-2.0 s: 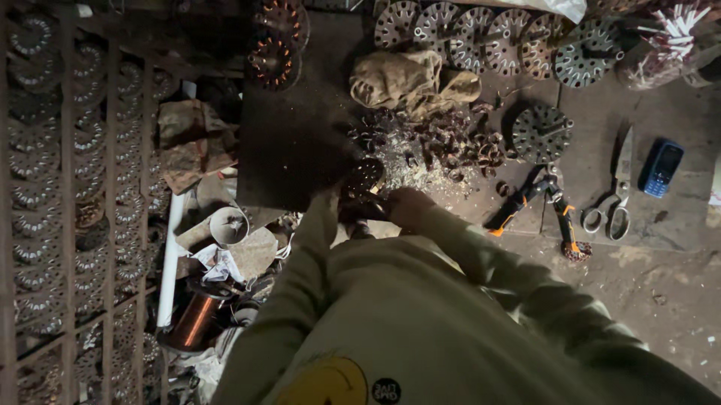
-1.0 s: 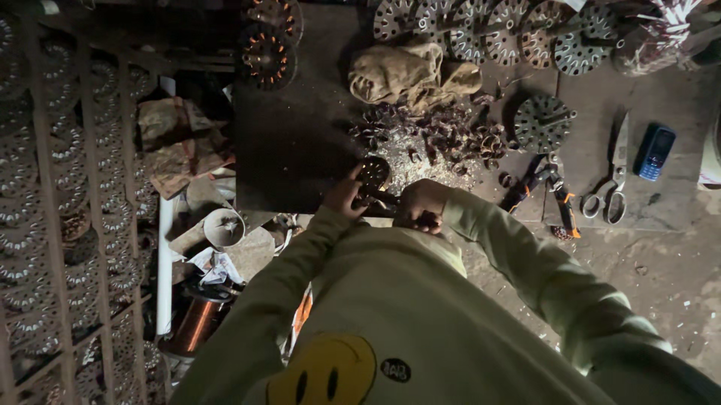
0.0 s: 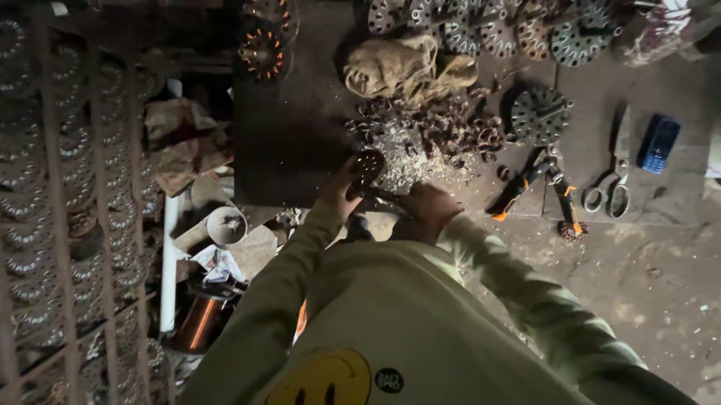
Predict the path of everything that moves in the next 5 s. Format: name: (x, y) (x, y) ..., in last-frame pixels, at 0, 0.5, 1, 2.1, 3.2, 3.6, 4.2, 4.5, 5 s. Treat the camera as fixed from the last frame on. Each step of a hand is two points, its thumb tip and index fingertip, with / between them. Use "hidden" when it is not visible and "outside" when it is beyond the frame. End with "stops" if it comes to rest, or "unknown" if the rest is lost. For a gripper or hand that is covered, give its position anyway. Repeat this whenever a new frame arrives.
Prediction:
small dark round motor stator: (368, 165) (373, 164) (377, 158) (390, 159) (370, 161) (380, 165) (385, 164) (395, 148) (389, 148)
slim dark metal hand tool: (388, 198) (381, 202) (404, 183) (411, 191) (420, 188) (431, 156) (429, 150) (430, 144) (427, 141)
left hand: (363, 195)/(361, 167) (365, 195)/(364, 163) (373, 184)/(369, 159) (403, 162)/(399, 160) (384, 150)/(372, 143) (397, 157)/(388, 151) (400, 156)/(393, 149) (406, 146)/(395, 144) (394, 144)/(397, 145)
right hand: (407, 220)/(396, 206) (387, 238)/(378, 224) (425, 215)/(418, 189) (427, 222)/(411, 207) (427, 215)/(417, 203) (421, 171)/(427, 156) (408, 156)/(406, 151) (405, 147)/(408, 144) (400, 137)/(398, 138)

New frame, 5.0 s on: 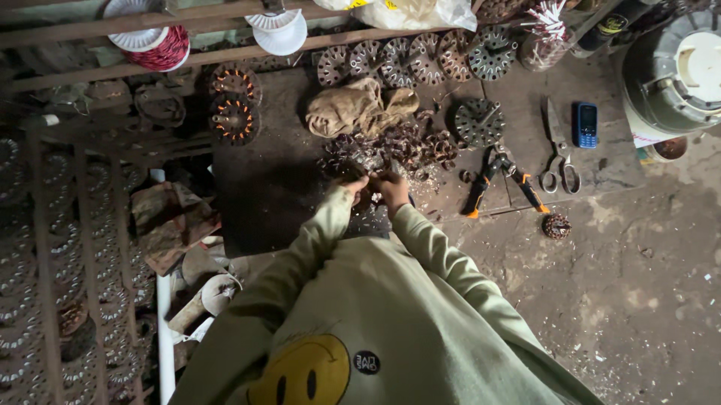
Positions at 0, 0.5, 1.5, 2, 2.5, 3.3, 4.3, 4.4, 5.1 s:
small dark round motor stator: (363, 182) (339, 183) (345, 186) (346, 193) (345, 191) (348, 194) (340, 200) (342, 199) (354, 204)
slim dark metal hand tool: (395, 170) (396, 180) (375, 207) (366, 202) (363, 201) (368, 209) (359, 217) (375, 206) (380, 212)
left hand: (365, 177)/(368, 178) (343, 168)/(341, 164) (359, 177)/(351, 172) (355, 176)/(351, 181) (358, 181)/(348, 187) (360, 185)/(347, 183) (350, 211)/(352, 199) (351, 208)/(351, 197) (383, 215)/(347, 185)
right hand: (370, 171)/(369, 173) (385, 205)/(405, 191) (384, 222)/(369, 216) (372, 222)/(371, 222) (360, 219)/(354, 221) (367, 212)/(361, 212) (367, 227)/(362, 229) (375, 221)/(369, 222) (398, 229)/(391, 230)

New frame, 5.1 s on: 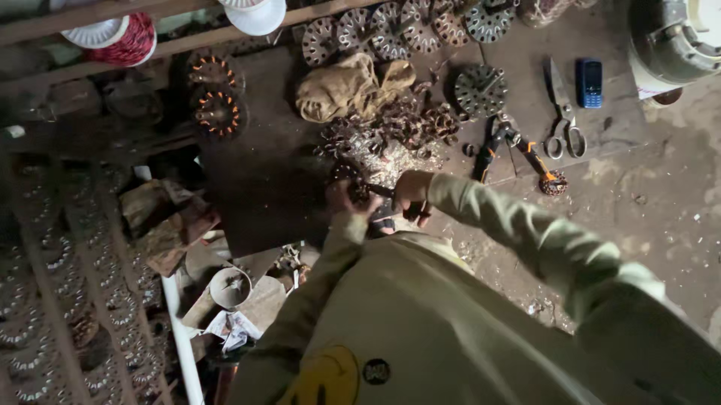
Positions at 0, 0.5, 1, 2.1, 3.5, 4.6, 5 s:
small dark round motor stator: (354, 186) (358, 156) (355, 152) (342, 153) (343, 159) (339, 151) (338, 161)
slim dark metal hand tool: (381, 191) (389, 166) (412, 172) (391, 175) (379, 195) (362, 128) (378, 144)
left hand: (385, 194)/(344, 167) (390, 185)/(354, 150) (375, 169)/(361, 158) (353, 173)/(350, 159) (352, 173)/(343, 169) (349, 165)/(343, 161) (346, 175)/(342, 165)
right hand: (401, 207)/(394, 209) (418, 182)/(397, 166) (408, 187)/(397, 187) (386, 179)/(382, 180) (389, 220)/(379, 215) (338, 147)/(363, 125) (373, 149)/(371, 150)

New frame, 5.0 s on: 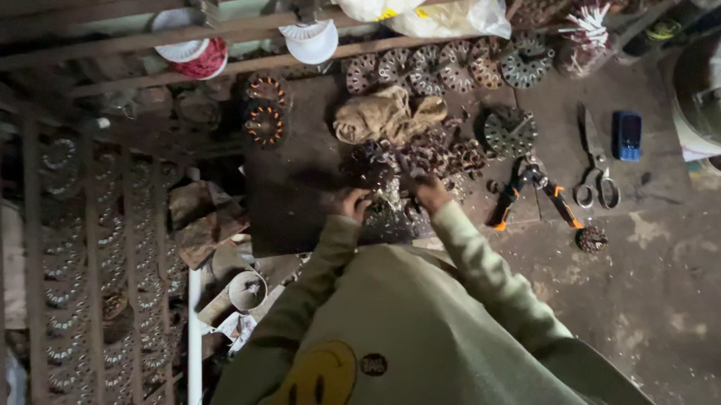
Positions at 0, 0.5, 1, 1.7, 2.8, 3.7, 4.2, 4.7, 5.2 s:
small dark round motor stator: (366, 183) (357, 184) (364, 198) (373, 176) (363, 175) (365, 170) (368, 170) (362, 159) (353, 159)
slim dark metal hand tool: (407, 172) (387, 202) (382, 207) (390, 208) (388, 198) (390, 190) (393, 203) (428, 197) (380, 198)
left hand: (372, 197)/(369, 188) (363, 180)/(359, 175) (363, 206)/(362, 204) (383, 192)/(376, 181) (382, 184)/(375, 175) (382, 178)/(377, 173) (371, 178)/(375, 147) (366, 155)/(358, 129) (369, 169)/(362, 164)
right hand: (400, 177)/(399, 178) (404, 209)/(392, 221) (384, 219)/(379, 222) (389, 224)/(393, 224) (386, 213)/(394, 210) (393, 201)/(399, 201) (405, 219)/(395, 202) (423, 196)/(417, 205) (373, 202)/(375, 206)

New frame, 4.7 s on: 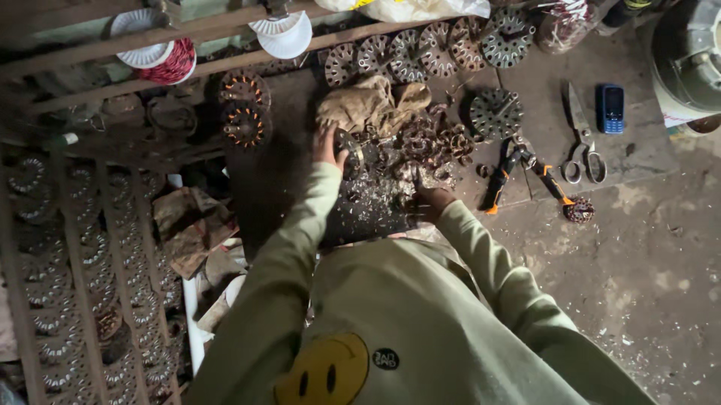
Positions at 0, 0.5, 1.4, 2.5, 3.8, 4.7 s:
small dark round motor stator: (348, 152) (339, 153) (362, 154) (354, 155) (350, 152) (365, 156)
slim dark metal hand tool: (418, 185) (370, 190) (371, 179) hidden (376, 182) (388, 166)
left hand: (352, 148)/(341, 122) (356, 162)/(349, 157) (353, 145)/(371, 118) (344, 147)/(375, 122) (346, 122)/(341, 112) (386, 162)/(370, 155)
right hand: (413, 184)/(407, 194) (363, 195)/(365, 198) (375, 195)/(378, 180) (376, 198)/(373, 178) (380, 197)/(388, 189) (393, 175)/(397, 173)

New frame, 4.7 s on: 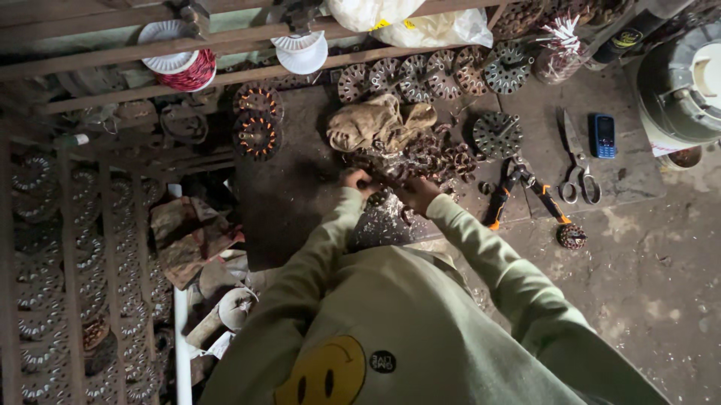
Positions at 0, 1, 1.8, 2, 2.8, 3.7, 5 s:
small dark round motor stator: (370, 171) (363, 183) (312, 198) (310, 194) (318, 185) stops
slim dark metal hand tool: (391, 182) (391, 200) (363, 214) (365, 213) hidden (385, 221) (379, 214)
left hand: (389, 178)/(374, 171) (376, 203)/(344, 155) (314, 186)/(308, 191) (320, 176)/(312, 179) (339, 177)/(320, 181) (336, 179)/(324, 176) (335, 180)/(320, 174)
right hand: (395, 191)/(398, 190) (395, 220)/(396, 211) (371, 239)/(368, 224) (369, 238)/(370, 212) (377, 235)/(378, 210) (381, 230)/(379, 218) (406, 222)/(400, 221)

